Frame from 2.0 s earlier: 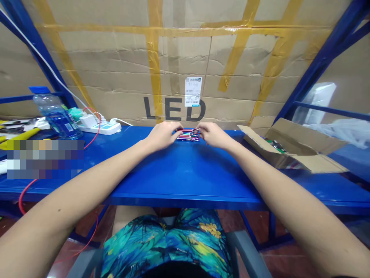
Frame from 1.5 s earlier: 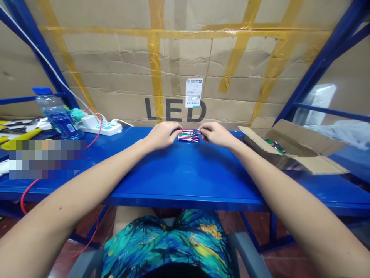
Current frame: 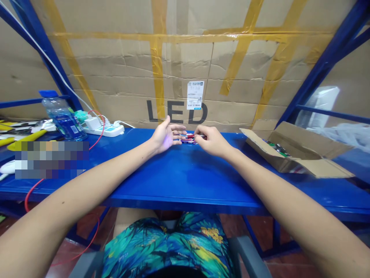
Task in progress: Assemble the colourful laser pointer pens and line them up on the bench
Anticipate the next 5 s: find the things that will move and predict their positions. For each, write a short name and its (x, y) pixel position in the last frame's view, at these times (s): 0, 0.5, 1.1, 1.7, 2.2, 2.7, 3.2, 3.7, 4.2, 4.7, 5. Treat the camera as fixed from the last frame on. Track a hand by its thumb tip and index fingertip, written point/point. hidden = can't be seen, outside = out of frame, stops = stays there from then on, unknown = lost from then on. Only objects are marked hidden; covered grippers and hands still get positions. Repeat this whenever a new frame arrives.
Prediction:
left hand: (170, 114)/(187, 129) (174, 122)/(188, 135) (175, 124)/(186, 136) (175, 123)/(186, 136) stops

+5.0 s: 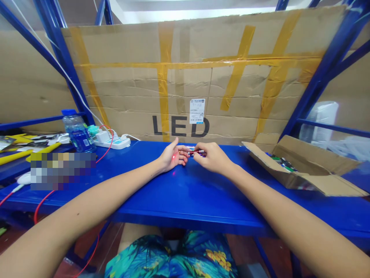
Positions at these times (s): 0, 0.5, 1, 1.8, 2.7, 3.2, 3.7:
red laser pointer pen: (196, 152) (193, 149) (193, 141) (192, 138) (190, 143) stops
left hand: (178, 136)/(191, 151) (192, 149)/(191, 148) (190, 140)/(189, 141) (188, 138)/(189, 138) (184, 138)/(185, 142) (173, 144)/(171, 147) (173, 145)/(170, 149)
right hand: (196, 154)/(194, 155) (193, 151)/(187, 152) (200, 142)/(195, 143) (197, 138)/(194, 140) (198, 142)/(195, 143) (205, 142)/(203, 145) (208, 148)/(206, 151)

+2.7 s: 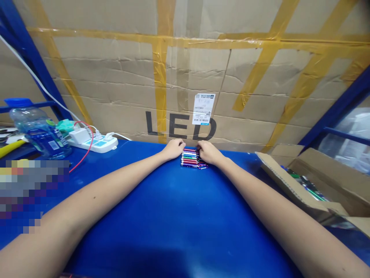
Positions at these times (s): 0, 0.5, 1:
left hand: (184, 143)/(185, 147) (170, 150)/(167, 153) (170, 152)/(166, 156)
right hand: (202, 148)/(197, 149) (210, 150)/(207, 152) (214, 158)/(211, 161)

